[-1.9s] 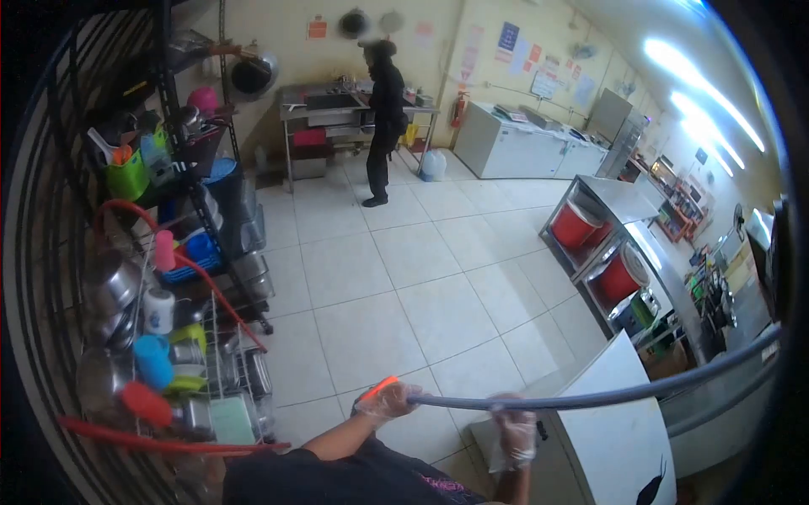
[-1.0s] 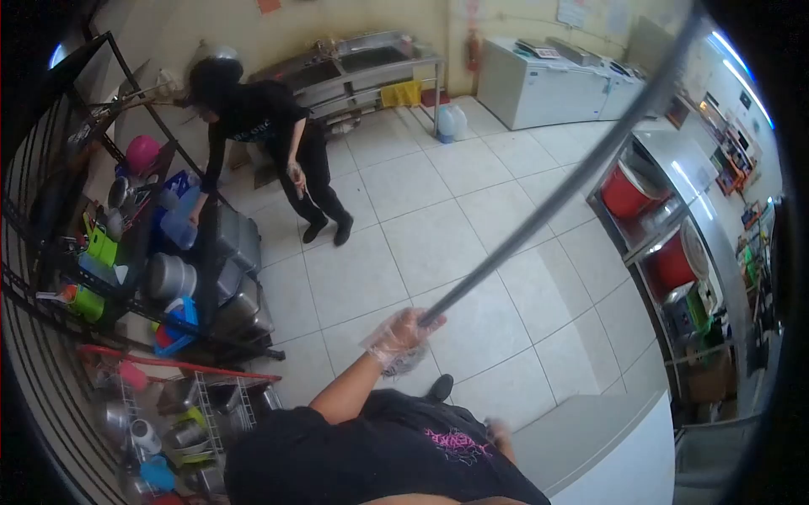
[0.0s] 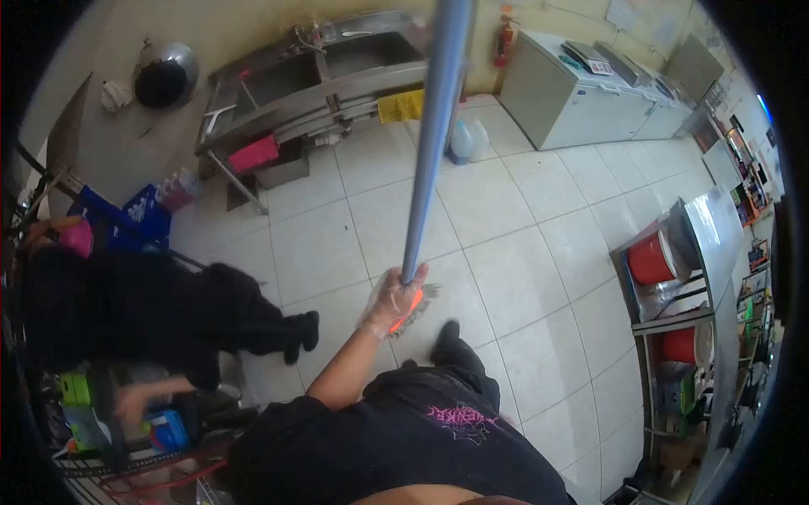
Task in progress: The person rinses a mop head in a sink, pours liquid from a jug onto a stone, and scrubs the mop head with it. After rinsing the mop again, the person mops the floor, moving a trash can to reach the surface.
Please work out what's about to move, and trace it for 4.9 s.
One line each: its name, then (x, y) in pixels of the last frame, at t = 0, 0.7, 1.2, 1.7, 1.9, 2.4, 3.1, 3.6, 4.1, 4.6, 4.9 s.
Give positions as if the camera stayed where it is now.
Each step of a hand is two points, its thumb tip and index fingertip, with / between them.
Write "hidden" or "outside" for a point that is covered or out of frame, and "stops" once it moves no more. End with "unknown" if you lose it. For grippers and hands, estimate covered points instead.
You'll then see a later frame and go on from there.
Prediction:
string mop with blue handle and orange clamp: (411, 259) (303, 172) (245, 92) (266, 50) (275, 59) (278, 45) (286, 90) (279, 105) stops
left hand: (427, 268)/(414, 292) (275, 91)/(271, 117) (220, 24)/(226, 29) (215, 7)/(226, 12) (237, 15)/(241, 20) (235, 8)/(242, 13) (238, 94)/(232, 109) (264, 115)/(262, 127) (294, 134)/(297, 132) stops
right hand: (494, 410)/(497, 417) (493, 173)/(500, 184) (411, 145)/(416, 153) (397, 131)/(400, 136) (396, 126)/(402, 131) (398, 93)/(397, 98) (391, 88)/(393, 92) (385, 63)/(390, 70) (387, 47)/(390, 51) (385, 55)/(382, 60) (373, 71)/(373, 77)

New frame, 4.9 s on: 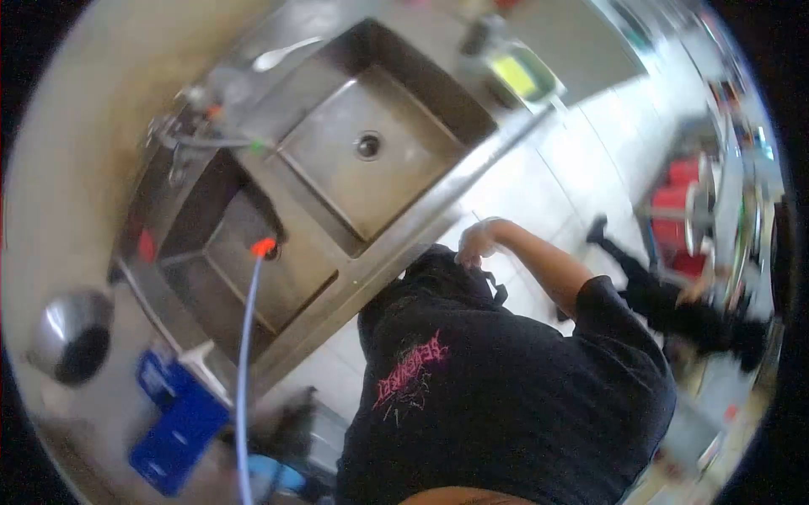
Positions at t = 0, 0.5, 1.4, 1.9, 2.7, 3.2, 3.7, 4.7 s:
plastic jug of blue liquid: (500, 155) (500, 155) (497, 142) (520, 180) (455, 271) (434, 381) (388, 458) (315, 436)
white plastic jug: (516, 136) (516, 136) (516, 136) (516, 136) (529, 213) (533, 267) (423, 321) (279, 343)
left hand: (368, 355)/(362, 347) (371, 335)/(365, 329) (472, 309)/(463, 305) (525, 180)/(517, 190) (463, 287)/(455, 290) (444, 388)/(447, 387) (389, 461)/(396, 458) (322, 456)/(319, 451)
right hand: (467, 266)/(464, 266) (510, 342)/(506, 336) (505, 152)/(503, 152) (521, 200)/(519, 194) (521, 179)/(523, 180) (539, 276)/(541, 273) (432, 334)/(438, 325) (284, 357)/(285, 351)

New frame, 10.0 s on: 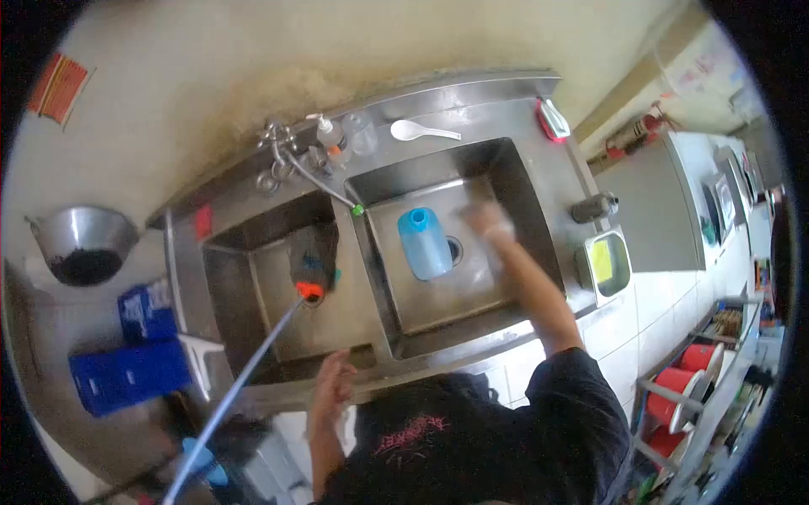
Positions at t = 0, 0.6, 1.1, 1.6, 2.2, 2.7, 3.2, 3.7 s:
string mop with blue handle and orange clamp: (292, 311) (292, 311) (292, 311) (292, 311) (292, 311) (292, 311) (292, 311) (305, 296)
red and white scrub brush: (552, 120) (552, 120) (552, 120) (552, 120) (552, 120) (548, 123) (502, 169) (387, 360)
faucet spout with green tip: (322, 184) (320, 185) (293, 189) (308, 195) stops
left hand: (338, 364)/(344, 353) (337, 356)/(343, 350) (317, 383)/(323, 378) (324, 366)/(330, 363) (336, 358)/(342, 354) (329, 352)/(332, 346) (277, 345)/(268, 337) (299, 304)/(298, 308)
right hand: (467, 214)/(474, 212) (340, 197)/(347, 183) (287, 225)/(291, 222) (297, 180)/(309, 179) (394, 133)/(398, 120) (551, 125)/(556, 117) (507, 170)/(507, 168) (387, 373)/(396, 369)

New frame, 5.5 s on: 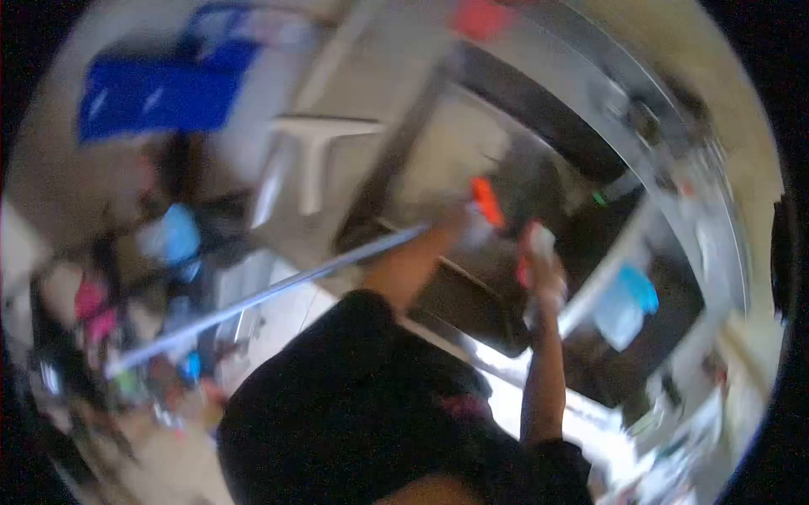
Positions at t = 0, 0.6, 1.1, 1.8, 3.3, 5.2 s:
string mop with blue handle and orange clamp: (482, 205) (478, 206) (470, 206) (440, 199) (444, 197) (442, 193)
red and white scrub brush: (535, 252) (516, 193) (480, 196) (448, 174) (446, 172) (455, 214)
left hand: (456, 222)/(453, 215) (468, 215)/(460, 212) (466, 213)/(460, 208) (437, 208)/(429, 208) (444, 205)/(434, 204) (435, 204)/(425, 206)
right hand: (539, 269)/(545, 255) (511, 196)/(516, 201) (484, 207)/(495, 197) (470, 171)/(484, 180) (445, 186)/(458, 178) (472, 232)/(479, 239)

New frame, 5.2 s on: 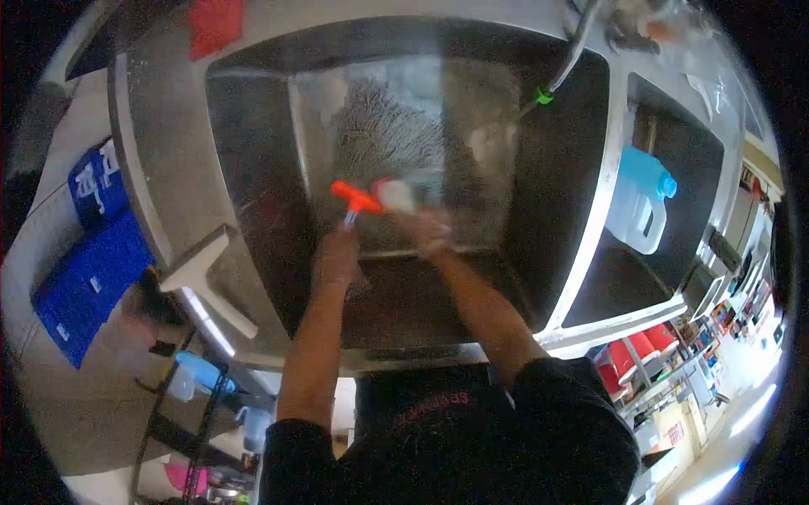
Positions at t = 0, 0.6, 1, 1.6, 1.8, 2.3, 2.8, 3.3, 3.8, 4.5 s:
string mop with blue handle and orange clamp: (354, 210) (352, 210) (352, 209) (352, 209) (352, 210) (354, 208) (354, 208) (357, 212) (418, 187) (389, 225)
red and white scrub brush: (394, 196) (390, 108) (374, 93) (330, 163) (395, 79) (397, 105) (382, 192) (462, 187) (495, 279) (516, 337)
left hand: (354, 229)/(349, 233) (351, 228)/(348, 232) (352, 228)/(349, 231) (353, 224)/(349, 227) (352, 224)/(348, 228) (355, 222)/(350, 223) (355, 226)/(348, 228) (351, 230)/(342, 226) (384, 220)/(362, 209) (374, 247)/(372, 227)
right hand: (424, 203)/(436, 202) (361, 165)/(377, 150) (372, 122)/(389, 121) (363, 144)/(367, 134) (381, 142)/(378, 133) (412, 126)/(419, 116) (394, 187)/(414, 184) (452, 199)/(462, 198) (494, 283)/(509, 270) (521, 344)/(524, 325)

